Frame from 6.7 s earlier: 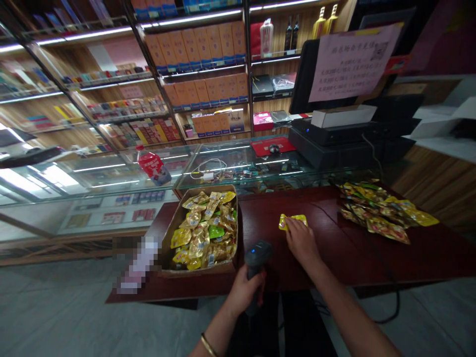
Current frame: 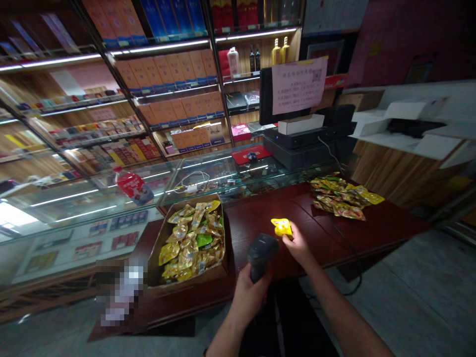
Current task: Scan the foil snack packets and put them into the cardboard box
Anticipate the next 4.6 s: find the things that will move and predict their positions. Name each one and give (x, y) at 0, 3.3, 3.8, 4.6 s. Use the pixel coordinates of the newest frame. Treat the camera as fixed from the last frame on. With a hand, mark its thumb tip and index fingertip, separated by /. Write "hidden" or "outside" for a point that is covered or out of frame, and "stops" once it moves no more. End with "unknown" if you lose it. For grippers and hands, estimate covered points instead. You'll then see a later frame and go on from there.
black handheld barcode scanner: (261, 253) hidden (245, 253) (243, 253)
gold foil snack packet: hidden (306, 241) (305, 233) (270, 243)
right hand: (282, 234)/(282, 222) (309, 190)/(310, 187) (297, 236)/(297, 224) (264, 251)/(272, 234)

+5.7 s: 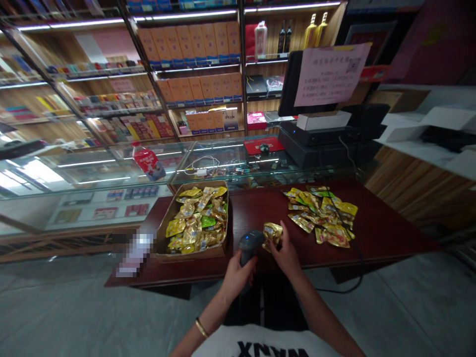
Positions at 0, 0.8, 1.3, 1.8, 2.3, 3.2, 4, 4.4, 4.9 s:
black handheld barcode scanner: (251, 244) (248, 245) (242, 244) stops
gold foil snack packet: (272, 234) (270, 233) (272, 227) (212, 193) hidden hidden hidden hidden hidden
gold foil snack packet: hidden hidden hidden hidden (286, 211) (262, 224) (247, 211) (212, 191) hidden
left hand: (258, 257)/(253, 257) (256, 257)/(251, 260) (251, 252)/(247, 254) stops
right hand: (270, 240)/(281, 222) (270, 240)/(279, 221) (271, 226)/(281, 214) (211, 193)/(213, 186) (285, 216)/(287, 209) (267, 231)/(266, 217) (250, 218)/(254, 205) (219, 189)/(223, 181) (276, 206)/(285, 198)

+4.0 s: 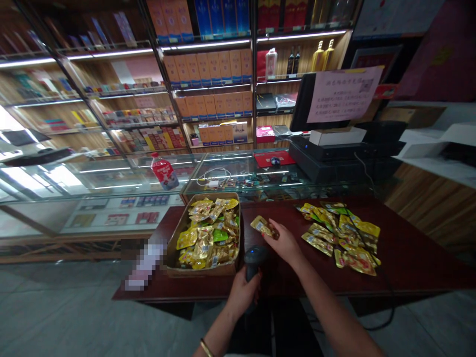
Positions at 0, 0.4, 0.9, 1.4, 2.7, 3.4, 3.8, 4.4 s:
gold foil snack packet: (261, 226) (225, 203) hidden hidden hidden hidden hidden hidden
yellow foil snack packet: hidden hidden (304, 211) (290, 222) (278, 231) (275, 226) (217, 202) (217, 202)
yellow foil snack packet: hidden hidden hidden (314, 224) (288, 222) (288, 222) (288, 222) (278, 219)
right hand: (264, 233)/(267, 220) (232, 202)/(237, 193) (290, 222)/(300, 213) (288, 226)/(293, 222) (278, 245)/(285, 228) (274, 238)/(280, 222) (237, 209)/(239, 196) (281, 224)/(282, 213)

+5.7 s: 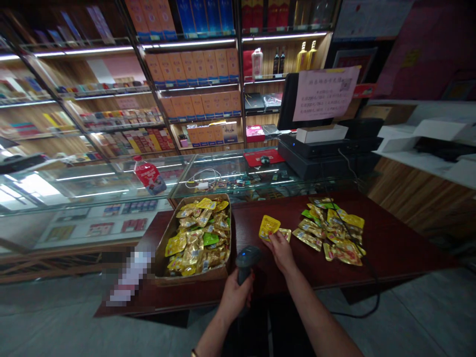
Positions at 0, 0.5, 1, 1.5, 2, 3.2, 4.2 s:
yellow foil snack packet: (269, 227) (268, 228) (263, 210) (205, 204) (205, 204) (205, 204) hidden
gold foil snack packet: (284, 235) (284, 235) (284, 235) (284, 235) (273, 234) (263, 242) (195, 212)
right hand: (269, 233)/(268, 230) (269, 233)/(268, 230) (263, 212)/(262, 212) (243, 215)/(240, 208) (277, 235)/(275, 223) (271, 244)/(265, 230) (212, 212)/(217, 195)

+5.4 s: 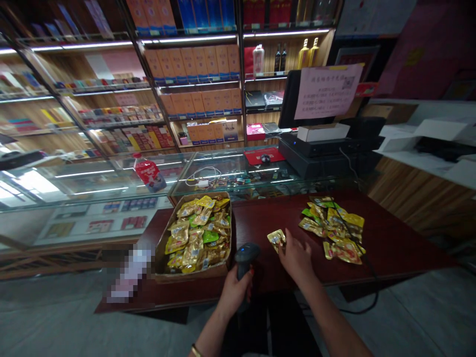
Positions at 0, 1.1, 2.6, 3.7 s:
right hand: (281, 244)/(283, 229) (275, 243)/(274, 234) (273, 242)/(280, 229) (300, 231)/(304, 222)

